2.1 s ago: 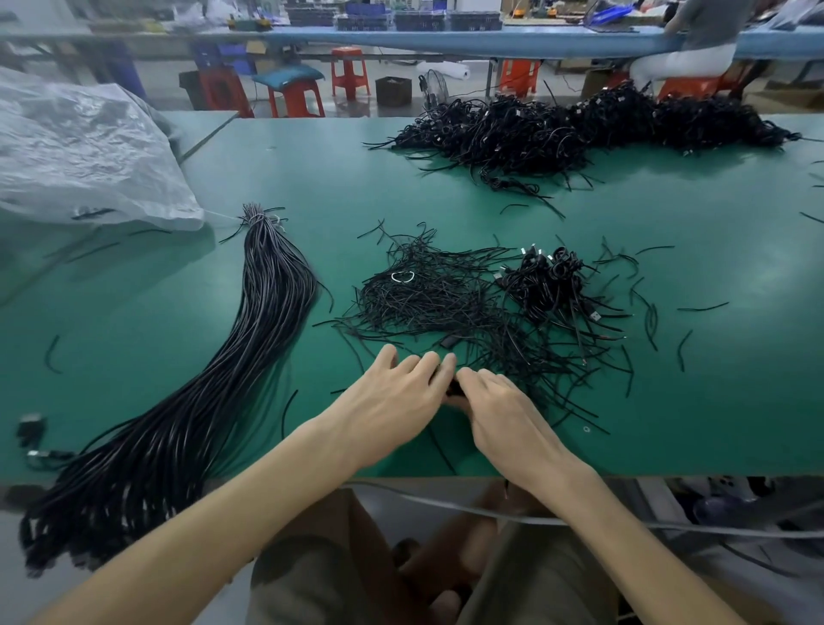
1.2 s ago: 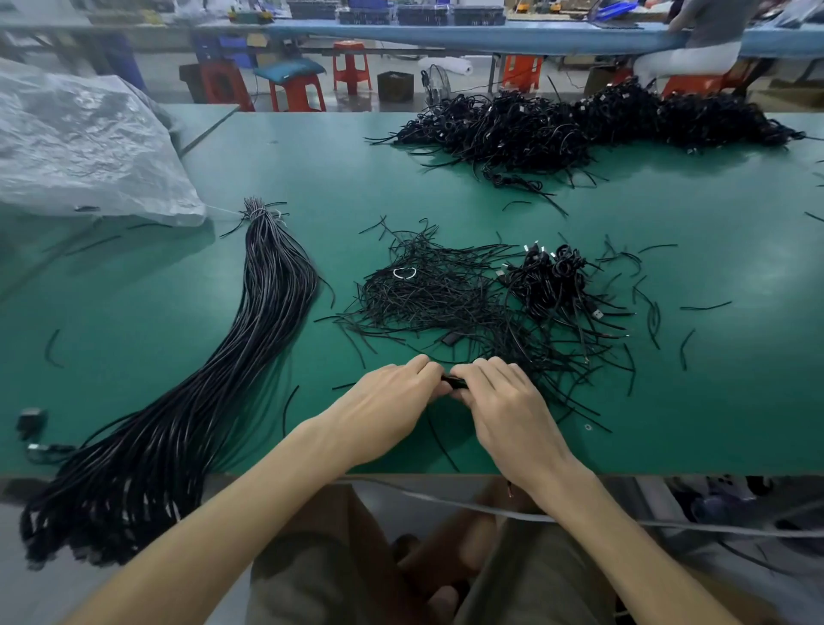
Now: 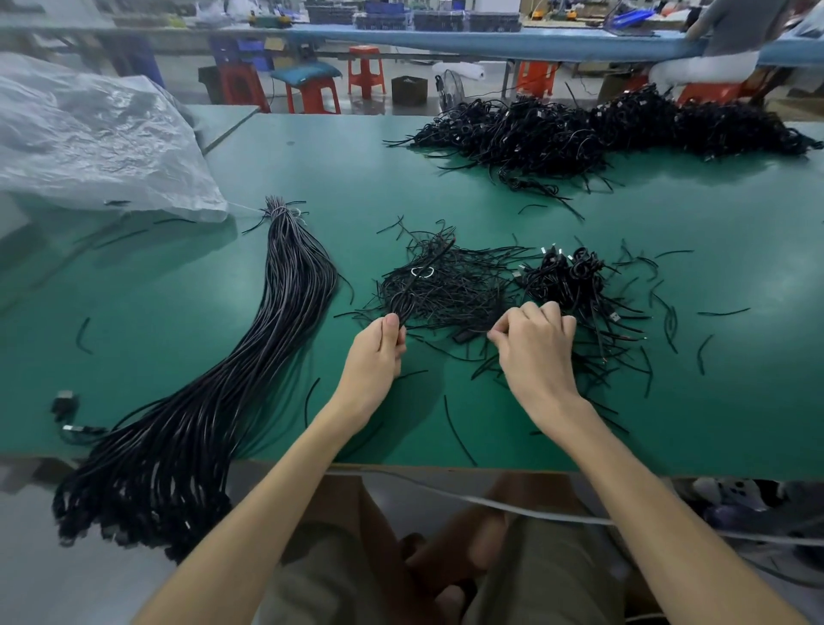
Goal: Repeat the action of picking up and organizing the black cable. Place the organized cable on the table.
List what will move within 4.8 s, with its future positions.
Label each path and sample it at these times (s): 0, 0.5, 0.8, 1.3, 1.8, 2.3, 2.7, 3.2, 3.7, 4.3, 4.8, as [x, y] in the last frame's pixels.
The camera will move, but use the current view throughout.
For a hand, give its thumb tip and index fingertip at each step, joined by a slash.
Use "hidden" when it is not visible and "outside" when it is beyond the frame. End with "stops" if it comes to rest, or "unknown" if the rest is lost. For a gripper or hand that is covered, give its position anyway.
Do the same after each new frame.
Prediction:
black USB cable: [400, 311] [404, 310] [404, 310] [405, 313] [406, 312] [432, 324] [433, 325] [428, 324] [433, 330] [430, 324] [428, 319]
black twist tie: hidden hidden hidden [414, 326] [415, 332] [416, 338] [420, 343] [422, 341] [427, 345] [426, 338] hidden
left hand: [391, 311]/[397, 347] [394, 311]/[402, 347] [394, 312]/[400, 347] [397, 312]/[399, 346] [396, 314]/[399, 347] [413, 332]/[413, 358] [419, 328]/[417, 357] [412, 325]/[411, 358] [420, 330]/[416, 363] [415, 325]/[422, 358] [414, 334]/[425, 318]
right hand: [494, 327]/[499, 330] [480, 334]/[480, 323] [490, 326]/[493, 328] [418, 325]/[416, 327] [421, 331]/[423, 337] [402, 346]/[397, 305] [414, 353]/[421, 328] [424, 346]/[438, 341] [447, 342]/[439, 337] [440, 338]/[443, 345] [448, 344]/[443, 348]

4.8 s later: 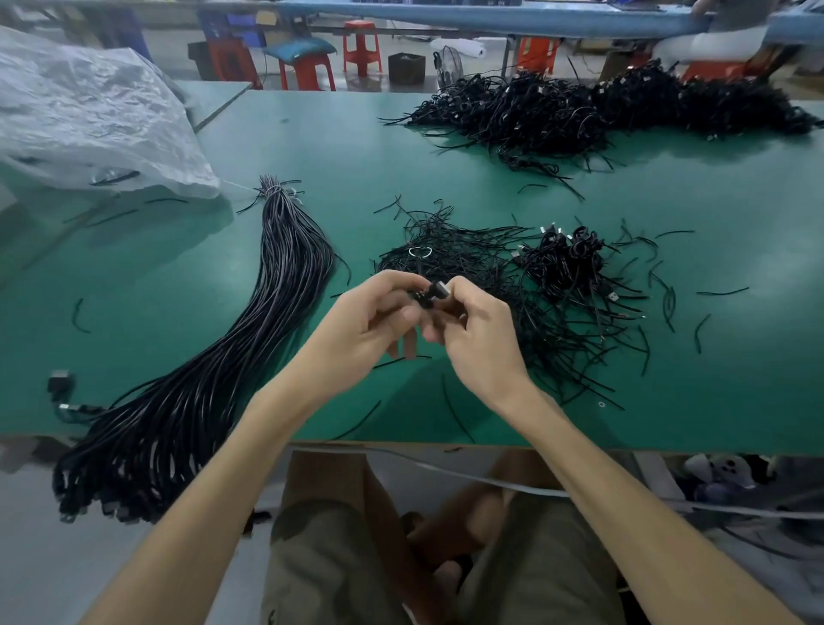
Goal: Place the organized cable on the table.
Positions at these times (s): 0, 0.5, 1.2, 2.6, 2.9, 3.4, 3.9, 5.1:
black USB cable: [426, 296] [439, 283] [438, 296] [579, 239] hidden hidden hidden hidden
black USB cable: hidden hidden hidden hidden hidden [440, 307] [420, 316] [411, 343]
left hand: [412, 310]/[423, 295] [434, 293]/[414, 319] [440, 308]/[437, 317] [285, 316]/[272, 302] [299, 301]/[296, 305] [424, 317]/[422, 324] [396, 297]/[410, 314] [388, 245]/[395, 290]
right hand: [446, 322]/[442, 325] [448, 316]/[440, 323] [469, 322]/[458, 316] [554, 280]/[588, 245] [526, 288]/[531, 250] [492, 298]/[462, 285] [466, 325]/[491, 258] [425, 347]/[448, 387]

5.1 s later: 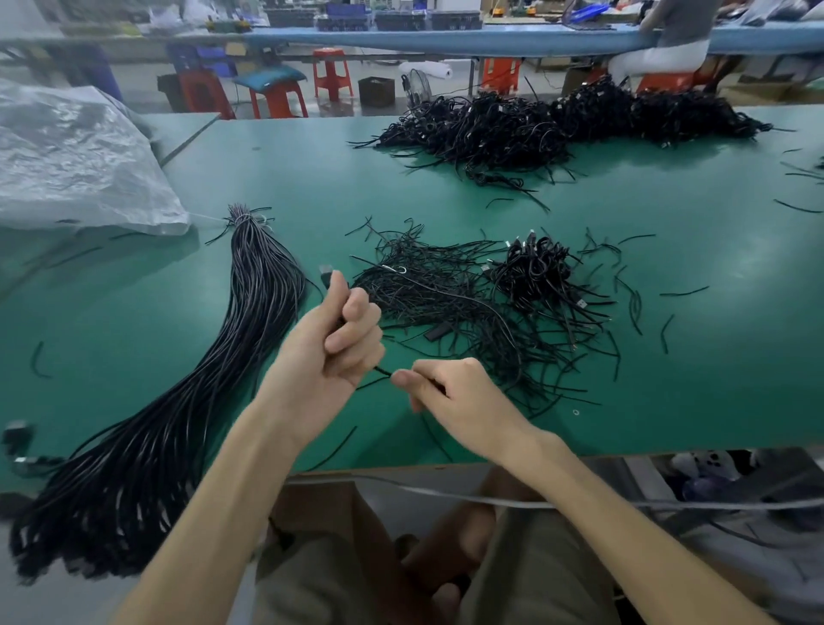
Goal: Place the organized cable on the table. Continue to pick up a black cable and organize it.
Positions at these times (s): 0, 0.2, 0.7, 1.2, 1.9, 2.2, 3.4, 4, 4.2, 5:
black USB cable: [379, 369] [406, 376] [362, 360] [366, 347] [355, 338] [383, 349] [389, 368] [331, 312] [337, 314] [375, 313]
left hand: [348, 273]/[357, 318] [425, 400]/[416, 442] [315, 273]/[314, 302] [324, 281]/[335, 277] [347, 287]/[365, 310] [389, 328]/[408, 357] [401, 377]/[376, 391] [326, 316]/[337, 350] [333, 319]/[342, 355] [371, 312]/[369, 351]
right hand: [395, 371]/[422, 409] [420, 335]/[471, 365] [416, 326]/[449, 380] [409, 326]/[436, 376] [376, 356]/[397, 377] [374, 376]/[371, 333] [416, 375]/[399, 377] [423, 319]/[431, 308] [423, 316]/[427, 315] [406, 323]/[410, 330]

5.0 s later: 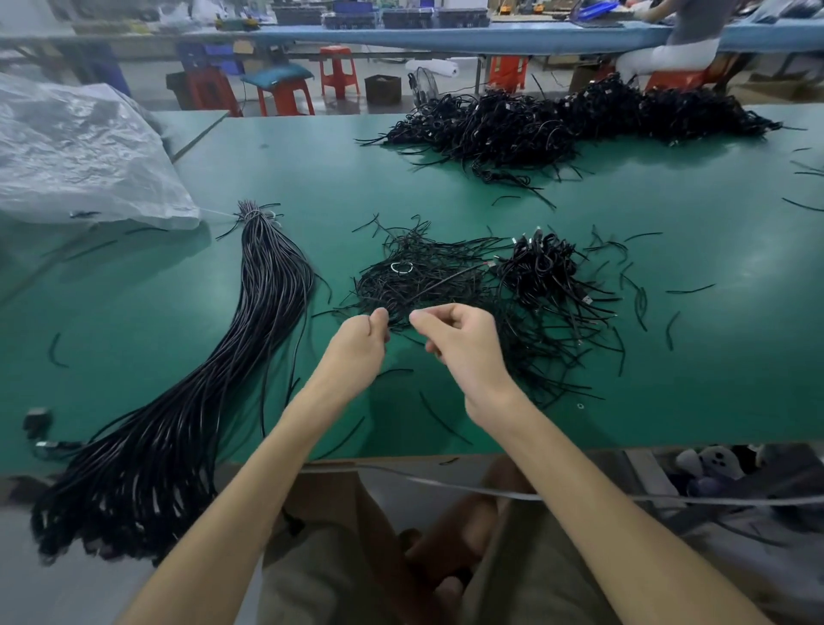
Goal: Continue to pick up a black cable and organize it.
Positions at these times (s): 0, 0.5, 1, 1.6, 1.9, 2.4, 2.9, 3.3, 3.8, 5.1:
black USB cable: [384, 307] [391, 307] [401, 341] [404, 345] [404, 335] [420, 323] [414, 324] [400, 348] [423, 337] [425, 330]
black twist tie: [407, 318] [398, 331] [391, 356] [413, 344] [419, 323] hidden hidden hidden [429, 331] [431, 330]
left hand: [379, 305]/[378, 344] [385, 304]/[380, 343] [395, 324]/[381, 367] [395, 331]/[403, 365] [417, 389]/[413, 329] [426, 327]/[438, 316] [411, 300]/[398, 316] [401, 315]/[411, 307] [420, 346]/[434, 305] [410, 307]/[394, 335]
right hand: [414, 316]/[418, 323] [401, 342]/[408, 328] [388, 366]/[390, 347] [425, 338]/[435, 350] [429, 320]/[435, 331] [411, 341]/[407, 346] [414, 329]/[430, 339] [441, 349]/[432, 346] [449, 336]/[445, 341] [450, 330]/[450, 335]

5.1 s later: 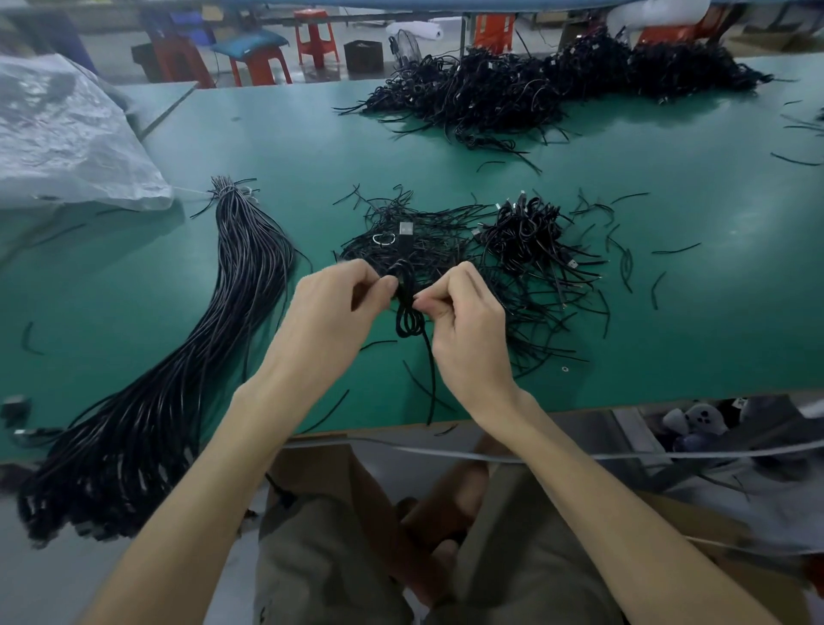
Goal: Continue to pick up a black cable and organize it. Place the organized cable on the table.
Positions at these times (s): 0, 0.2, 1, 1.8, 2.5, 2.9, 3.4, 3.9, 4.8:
black USB cable: [407, 299] [403, 303] [429, 278] hidden hidden hidden hidden hidden hidden
black USB cable: hidden hidden hidden [314, 288] [363, 301] [392, 308] [367, 313] [402, 325] [377, 309]
left hand: [389, 276]/[374, 305] [402, 278]/[402, 304] [368, 268]/[388, 277] [303, 286]/[301, 296] [340, 292]/[349, 325] [390, 309]/[393, 331] [336, 271]/[361, 286] [413, 335]/[436, 359] [354, 270]/[403, 276]
right hand: [433, 299]/[432, 303] [426, 297]/[427, 307] [415, 284]/[415, 283] [439, 288]/[443, 230] [535, 237]/[517, 257] [390, 306]/[394, 286] [391, 333]/[392, 359] [399, 278]/[422, 333] [401, 275]/[393, 304]

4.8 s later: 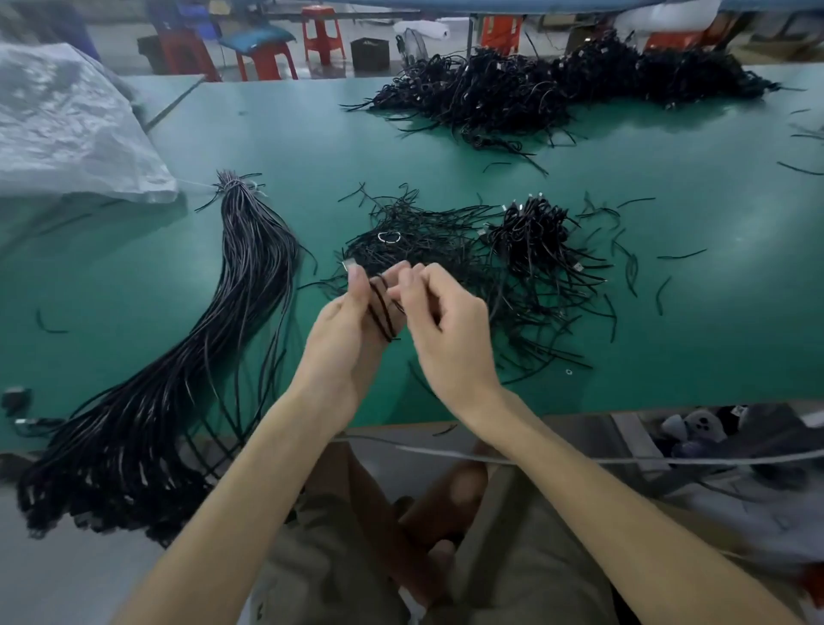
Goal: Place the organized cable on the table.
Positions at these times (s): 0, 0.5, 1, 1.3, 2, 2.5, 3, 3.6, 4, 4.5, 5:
black USB cable: [382, 307] [394, 317] [373, 308] [378, 330] [367, 345] [380, 333] [336, 265] [355, 269] [362, 273] [366, 275] [371, 279]
left hand: [360, 267]/[409, 274] [395, 295]/[422, 350] [337, 260]/[341, 280] [377, 292]/[392, 316] [383, 352]/[360, 337] [387, 339]/[374, 363] [334, 276]/[347, 304] [347, 281]/[352, 314] [351, 282]/[354, 315] stops
right hand: [408, 273]/[398, 302] [426, 247]/[421, 279] [360, 329]/[387, 300] [361, 350]/[364, 313] [387, 359]/[380, 351] [409, 333]/[400, 342] [414, 272]/[432, 269] [422, 259]/[428, 263] [374, 285]/[377, 287] [373, 292]/[375, 294] [375, 300]/[379, 305]

